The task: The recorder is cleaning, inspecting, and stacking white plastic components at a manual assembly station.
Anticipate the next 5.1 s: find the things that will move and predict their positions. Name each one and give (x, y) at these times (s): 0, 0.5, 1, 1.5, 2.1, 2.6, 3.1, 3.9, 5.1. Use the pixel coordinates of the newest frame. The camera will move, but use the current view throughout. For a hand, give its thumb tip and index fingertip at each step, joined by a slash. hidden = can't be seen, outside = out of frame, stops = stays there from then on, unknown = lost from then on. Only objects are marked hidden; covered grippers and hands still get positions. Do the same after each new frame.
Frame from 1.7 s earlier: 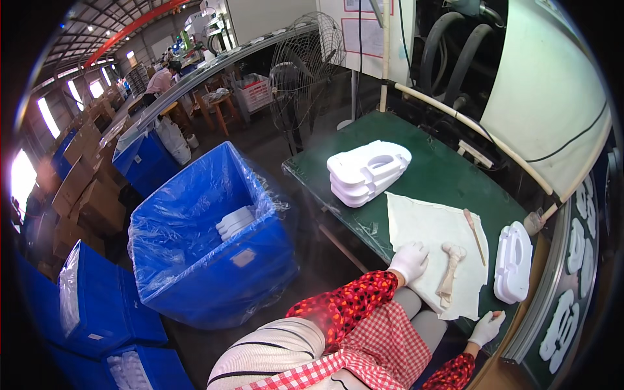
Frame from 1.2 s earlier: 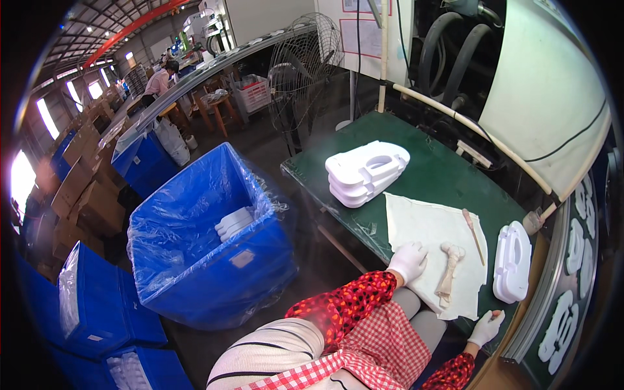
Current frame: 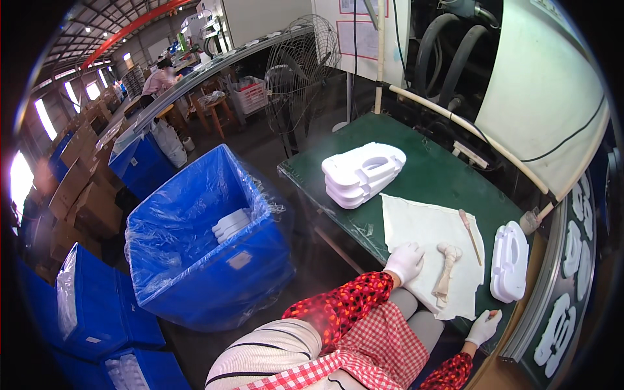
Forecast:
white plastic handle shell: (583, 270) (583, 270) (583, 270) (583, 270) (583, 270) (583, 270) (583, 270) (581, 271) (549, 331)
white plastic handle shell: (551, 329) (551, 329) (551, 329) (551, 329) (551, 329) (551, 329) (551, 329) (551, 329) (555, 362)
left hand: (421, 259)/(419, 255) (421, 258)/(419, 254) (421, 258)/(419, 255) (421, 259)/(419, 254) (418, 264)/(417, 260) (410, 255)/(407, 252) (404, 250)/(401, 249) (400, 258)/(400, 257) (422, 273)/(424, 268)
right hand: (488, 311)/(495, 310) (488, 311)/(495, 310) (488, 311)/(494, 310) (488, 312)/(496, 309) (484, 319)/(493, 316) (481, 308)/(483, 309) (538, 319)/(538, 318) (571, 290)/(584, 284) (526, 345)/(547, 331)

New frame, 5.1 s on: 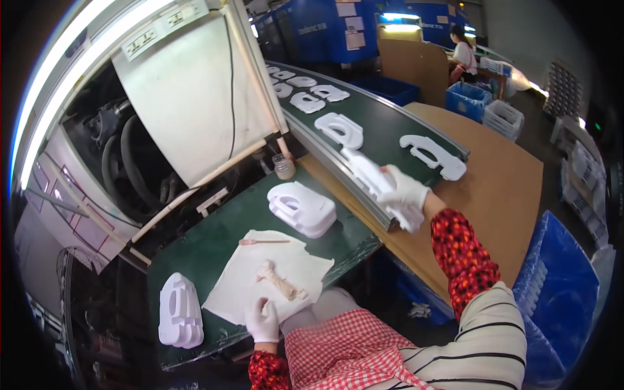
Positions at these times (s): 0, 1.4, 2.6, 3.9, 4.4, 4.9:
cloth-wrapped mallet: (280, 282) (280, 282) (280, 282) (280, 280) (275, 258) (249, 262)
white plastic handle shell: (375, 177) (288, 312) (280, 306) (250, 287) (256, 292) (257, 293)
white plastic handle shell: (382, 197) (299, 316) (299, 297) hidden hidden hidden
left hand: (273, 302)/(269, 299) (297, 328)/(287, 322) (297, 330)/(288, 310) (235, 286)/(240, 293) (236, 287)/(239, 299) (240, 285)/(240, 298)
right hand: (382, 204)/(383, 172) (307, 331)/(304, 304) (303, 319)/(300, 295) (276, 263)/(282, 256) (267, 256)/(270, 259) (255, 262)/(261, 271)

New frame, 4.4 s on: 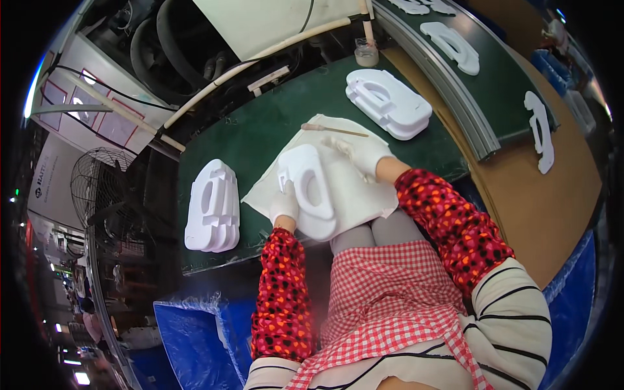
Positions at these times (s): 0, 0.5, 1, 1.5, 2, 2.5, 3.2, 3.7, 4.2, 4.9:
cloth-wrapped mallet: (349, 154) (316, 154) (345, 191) (353, 234) (421, 209) (366, 219) (365, 172) (357, 181) stops
white plastic handle shell: (308, 190) (309, 191) (310, 186) (308, 181) (315, 195) (316, 211) (324, 215) (352, 224) (238, 201) (197, 199)
left hand: (287, 182)/(285, 195) (292, 179)/(287, 194) (291, 176)/(288, 192) (290, 174)/(286, 190) (291, 194)/(305, 188) (292, 206)/(310, 197) (298, 225)/(298, 216) (330, 255)/(324, 237) (215, 244)/(214, 228) (174, 222)/(169, 221)
right hand: (340, 149)/(340, 153) (326, 155)/(327, 167) (354, 193)/(349, 199) (360, 236)/(360, 238) (416, 225)/(395, 228) (389, 229)/(377, 238) (369, 173)/(370, 168) (382, 230)/(367, 208) (343, 250)/(334, 228) (516, 155)/(520, 148)

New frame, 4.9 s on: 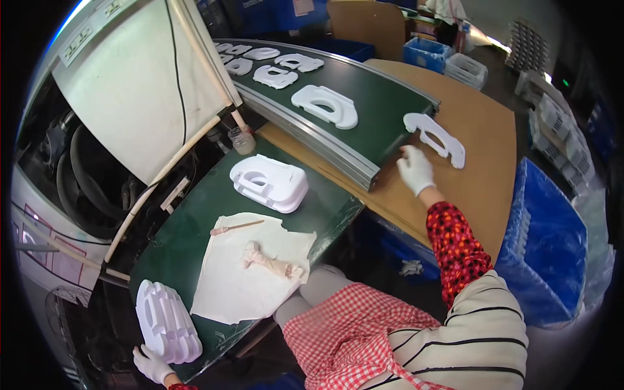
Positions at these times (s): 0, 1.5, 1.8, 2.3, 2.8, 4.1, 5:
white plastic handle shell: (326, 105) (284, 140) (262, 312) (258, 349) (263, 349) (256, 343) (294, 345)
white plastic handle shell: (436, 137) (341, 168) (311, 321) (229, 300) (259, 351) (254, 346) (303, 346)
left hand: (144, 342)/(140, 342) (283, 277)/(272, 272) (278, 306)/(271, 293) (249, 342)/(247, 327) (274, 331)/(258, 317) (279, 343)/(259, 326) (328, 345)/(306, 320)
right hand: (406, 161)/(408, 151) (354, 124)/(340, 126) (306, 276)/(301, 278) (276, 280)/(266, 276) (309, 341)/(279, 319) (332, 351)/(295, 326) (290, 297)/(289, 277)

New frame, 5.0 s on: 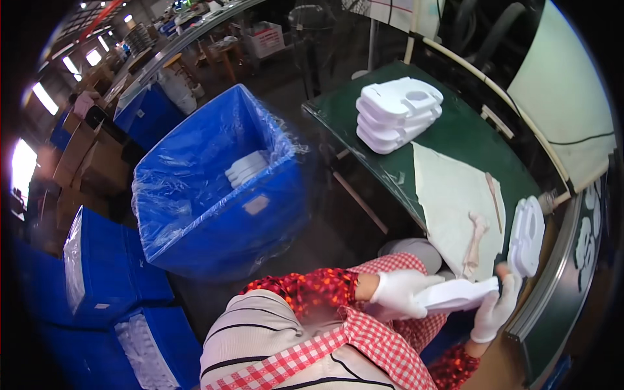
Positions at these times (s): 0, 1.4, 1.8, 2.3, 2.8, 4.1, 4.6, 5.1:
cloth-wrapped mallet: (475, 242) (479, 222) (483, 207) (475, 220) (482, 241) (514, 283) (511, 271) (483, 252)
white plastic handle shell: (456, 294) hidden (430, 195) (433, 193) (435, 191) (428, 231) stops
white plastic handle shell: (458, 305) hidden hidden hidden hidden (432, 243) hidden hidden
right hand: (493, 286)/(493, 277) (478, 230)/(476, 230) (488, 203)/(481, 205) (471, 227)/(464, 228) (465, 254)/(461, 253) (490, 294)/(473, 288) (487, 279)/(469, 278) (471, 258)/(457, 257)

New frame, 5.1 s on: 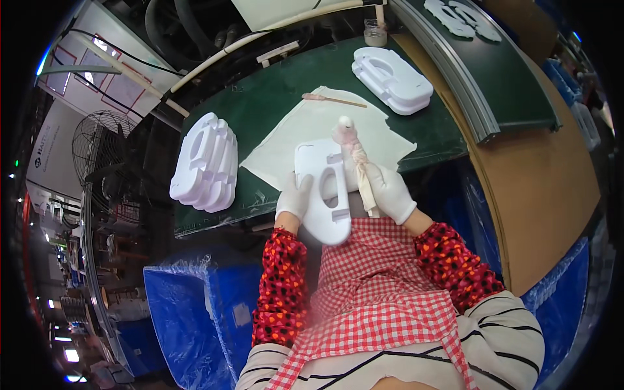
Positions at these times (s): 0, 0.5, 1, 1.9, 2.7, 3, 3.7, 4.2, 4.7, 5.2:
cloth-wrapped mallet: (357, 161) (349, 158) (359, 133) (347, 134) stops
white plastic handle shell: (324, 190) (323, 190) (339, 218) (354, 176) (362, 163) (359, 166) (346, 186) (345, 191) (369, 205) (373, 204)
left hand: (309, 176)/(297, 174) (309, 177)/(297, 175) (323, 202)/(322, 191) (344, 176)/(355, 157) (361, 159)/(364, 152) (356, 160)/(361, 154) (342, 177)/(344, 180) (340, 188)/(336, 183) (374, 218)/(366, 197) (369, 219)/(356, 195)
right hand: (368, 167)/(362, 177) (359, 157)/(359, 165) (363, 136)/(367, 139) (402, 178)/(389, 185) (402, 180)/(391, 194) (399, 183)/(390, 191) (402, 185)/(382, 187) (402, 188)/(381, 190) (385, 197)/(365, 172) (381, 210)/(381, 169)

